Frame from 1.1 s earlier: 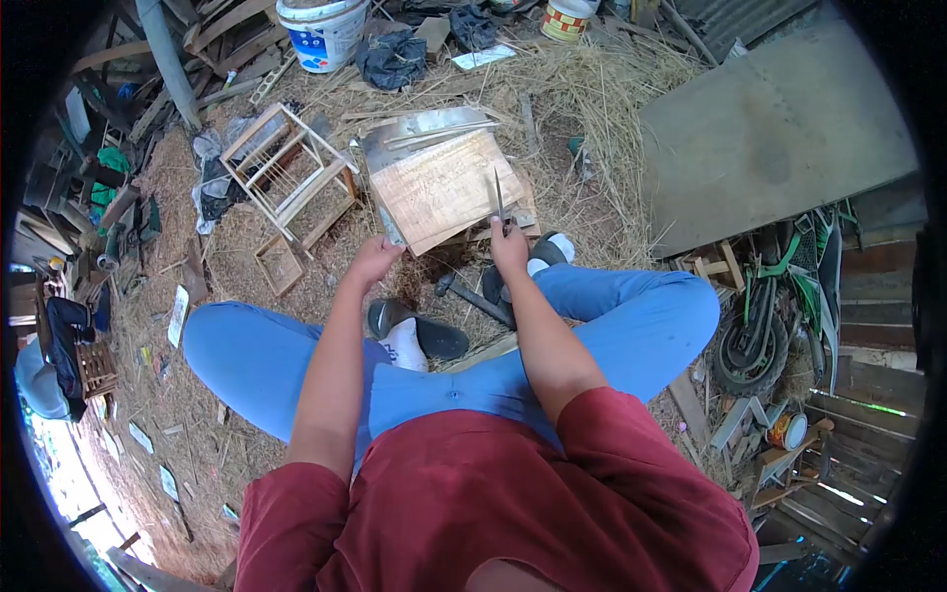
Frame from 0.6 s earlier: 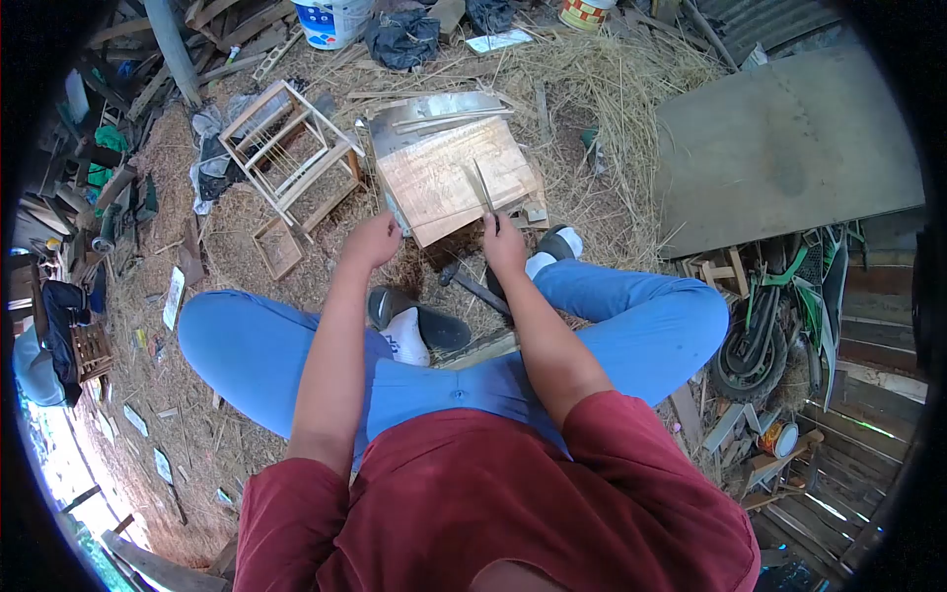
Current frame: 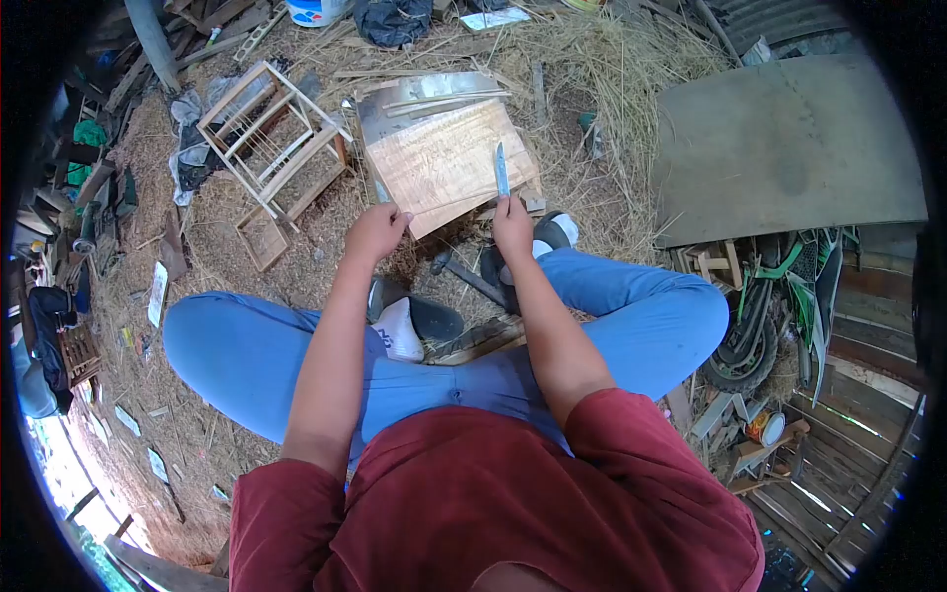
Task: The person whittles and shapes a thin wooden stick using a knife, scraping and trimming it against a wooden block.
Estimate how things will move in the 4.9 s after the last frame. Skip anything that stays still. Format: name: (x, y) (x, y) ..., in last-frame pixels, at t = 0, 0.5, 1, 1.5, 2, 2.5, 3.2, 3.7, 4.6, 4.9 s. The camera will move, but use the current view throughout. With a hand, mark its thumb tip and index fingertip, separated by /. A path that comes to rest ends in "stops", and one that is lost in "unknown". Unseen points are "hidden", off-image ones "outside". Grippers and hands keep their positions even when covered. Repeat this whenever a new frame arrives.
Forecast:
knife with steel blade: (503, 184) (497, 190) (461, 198) (512, 188) (503, 185) (490, 194) (494, 190) (479, 190) (492, 190) (477, 194)
right hand: (504, 197)/(504, 205) (495, 202)/(494, 214) (467, 212)/(469, 222) (505, 197)/(501, 209) (502, 195)/(502, 208) (488, 207)/(491, 220) (494, 200)/(494, 211) (484, 204)/(485, 215) stops

